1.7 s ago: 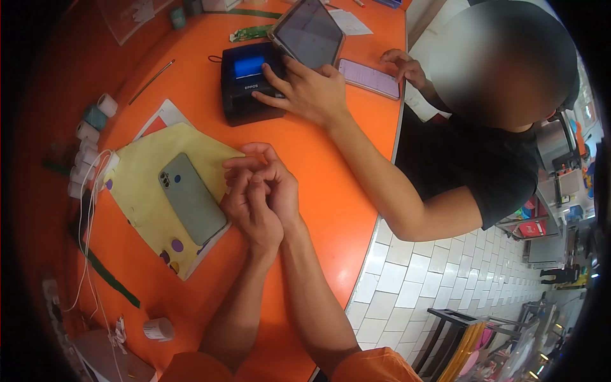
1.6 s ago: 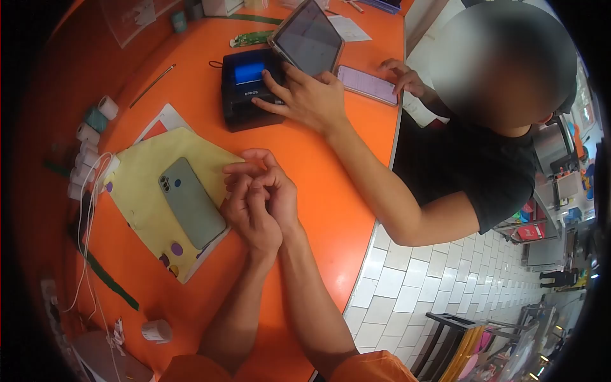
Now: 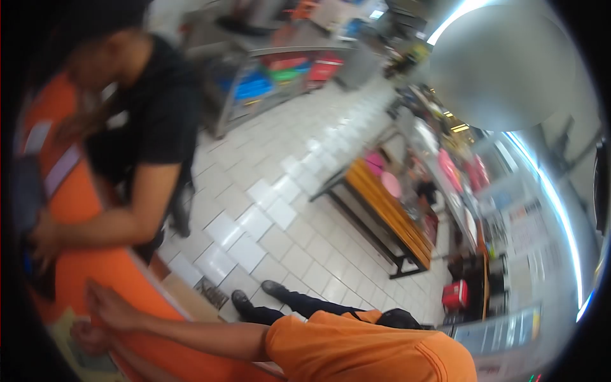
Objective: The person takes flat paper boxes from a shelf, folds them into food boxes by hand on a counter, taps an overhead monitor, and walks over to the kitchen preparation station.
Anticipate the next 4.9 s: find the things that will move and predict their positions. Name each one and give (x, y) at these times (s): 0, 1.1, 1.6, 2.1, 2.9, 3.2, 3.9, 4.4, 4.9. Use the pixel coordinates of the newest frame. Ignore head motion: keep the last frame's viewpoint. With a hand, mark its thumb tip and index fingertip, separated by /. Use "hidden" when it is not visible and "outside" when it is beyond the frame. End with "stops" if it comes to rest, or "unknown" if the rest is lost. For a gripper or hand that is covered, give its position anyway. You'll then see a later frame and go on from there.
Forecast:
left hand: (77, 321)/(79, 324) (323, 212)/(322, 218) (358, 97)/(355, 100) (313, 98)/(309, 99) (369, 76)/(368, 78) (374, 90)/(372, 91) (438, 117)/(440, 119) (455, 128)/(455, 129) (457, 128)/(458, 127)
right hand: (96, 298)/(93, 295) (392, 236)/(389, 237) (374, 238)/(369, 240) (408, 111)/(407, 113) (410, 105)/(409, 105) (421, 100)/(420, 101) (417, 118)/(414, 120) (416, 119)/(414, 119) (410, 109)/(408, 109)

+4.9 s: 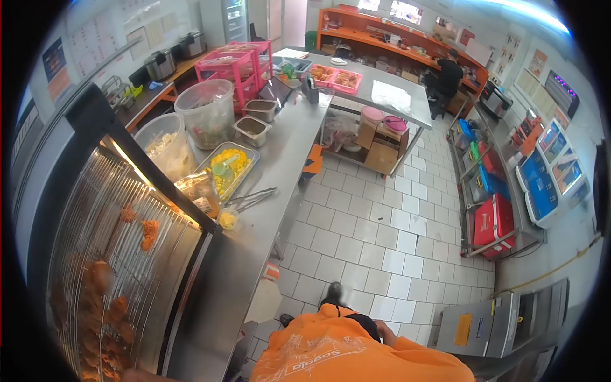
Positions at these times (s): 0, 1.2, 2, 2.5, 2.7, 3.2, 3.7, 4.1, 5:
left hand: (105, 313)/(92, 319) (385, 187)/(382, 186) (443, 104)/(442, 105) (435, 80)/(434, 81) (426, 78)/(425, 79) (403, 78)/(402, 80) (374, 66)/(374, 68) (357, 66)/(356, 67) (356, 63)/(353, 66)
right hand: (366, 325)/(367, 328) (455, 205)/(454, 206) (468, 131)/(468, 133) (462, 133)/(463, 135) (455, 116)/(457, 118) (416, 70)/(416, 71) (383, 62)/(383, 64) (364, 65)/(365, 67) (365, 65)/(366, 64)

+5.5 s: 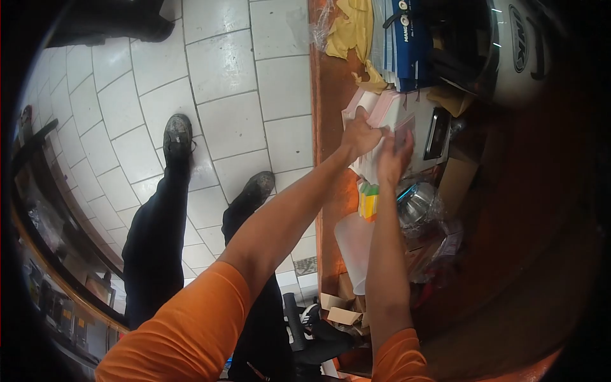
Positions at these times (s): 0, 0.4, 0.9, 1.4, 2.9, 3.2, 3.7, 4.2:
stack of flat white and pink paper boxes: (387, 134) (380, 134) (373, 141) (325, 153) hidden outside outside outside
left hand: (386, 133)/(362, 116) (370, 136)/(347, 122) (357, 156)/(351, 143) (299, 185)/(290, 165) unknown
right hand: (395, 134)/(408, 132) (399, 128)/(413, 121) (403, 124)/(419, 118) (400, 125)/(414, 121) unknown

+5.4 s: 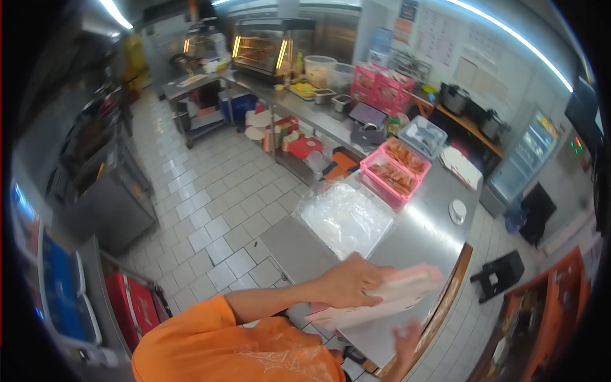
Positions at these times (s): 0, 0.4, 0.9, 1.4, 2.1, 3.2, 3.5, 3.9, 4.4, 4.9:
stack of flat white and pink paper boxes: (380, 296) (376, 292) (353, 286) (386, 295) (376, 301) (361, 293) (374, 305) (399, 299) (412, 300) (432, 321)
left hand: (377, 297)/(359, 286) (375, 300)/(373, 290) (368, 292)/(370, 288) (365, 303)/(356, 290) (356, 284)/(375, 288) (351, 261)/(352, 260) (317, 252)/(320, 250) (296, 250)/(299, 238) (371, 286)/(384, 266) (398, 318)/(413, 295)
right hand: (399, 326)/(416, 319) (380, 309)/(403, 291) (367, 290)/(392, 278) (368, 296)/(391, 282) (360, 303)/(387, 284) (359, 304)/(387, 281) (354, 313)/(382, 290) (390, 316)/(423, 311) (430, 343)/(426, 342) (442, 333)/(466, 323)

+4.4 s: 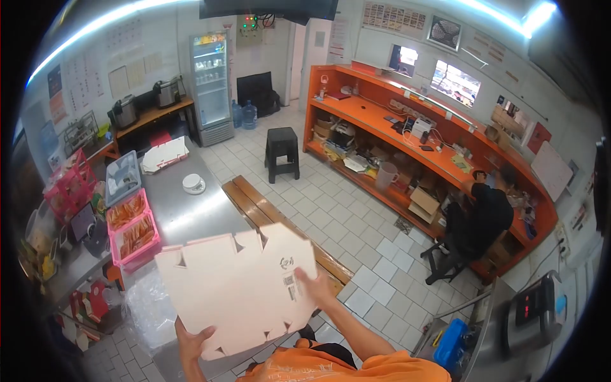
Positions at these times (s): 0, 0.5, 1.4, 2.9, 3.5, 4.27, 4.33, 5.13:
stack of flat white and pink paper boxes: (239, 288) (258, 286) (231, 311) (217, 304) (222, 302) (211, 297) (208, 293) (242, 274)
left hand: (212, 331)/(197, 308) (245, 321)/(225, 299) (247, 308)/(235, 298) (205, 284)/(208, 281) (220, 288)/(223, 287) (185, 285)/(176, 262) (202, 299)/(194, 269) (247, 325)/(230, 304)
right hand: (296, 273)/(296, 272) (276, 278)/(275, 248) (246, 298)/(230, 269) (231, 298)/(220, 273) (234, 299)/(224, 275) (228, 295)/(220, 271) (226, 294)/(218, 268) (285, 2)/outside

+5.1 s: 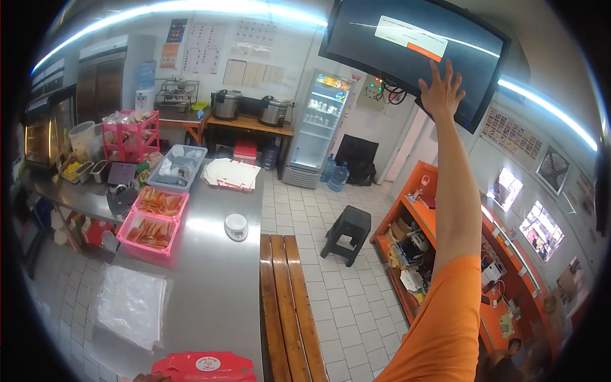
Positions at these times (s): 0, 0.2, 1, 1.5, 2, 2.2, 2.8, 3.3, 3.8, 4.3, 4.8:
stack of flat white and pink paper boxes: (203, 369) (199, 364) (164, 365) (113, 353) (168, 362) (182, 367) (183, 371) (206, 344) (208, 306) stops
left hand: outside outside outside/(126, 367) outside/(89, 365) (150, 381)/(138, 365) outside/(146, 370) outside/(151, 371) (188, 359)/(184, 356) (204, 333)/(194, 332) stops
right hand: (425, 81)/(436, 62) (424, 71)/(434, 53) (218, 373)/(219, 350) (156, 361)/(150, 337) (215, 379)/(227, 359) outside/(247, 364) outside/(232, 370) (236, 333)/(253, 324) (335, 298)/(346, 289) (426, 114)/(428, 91) (412, 93)/(420, 77)

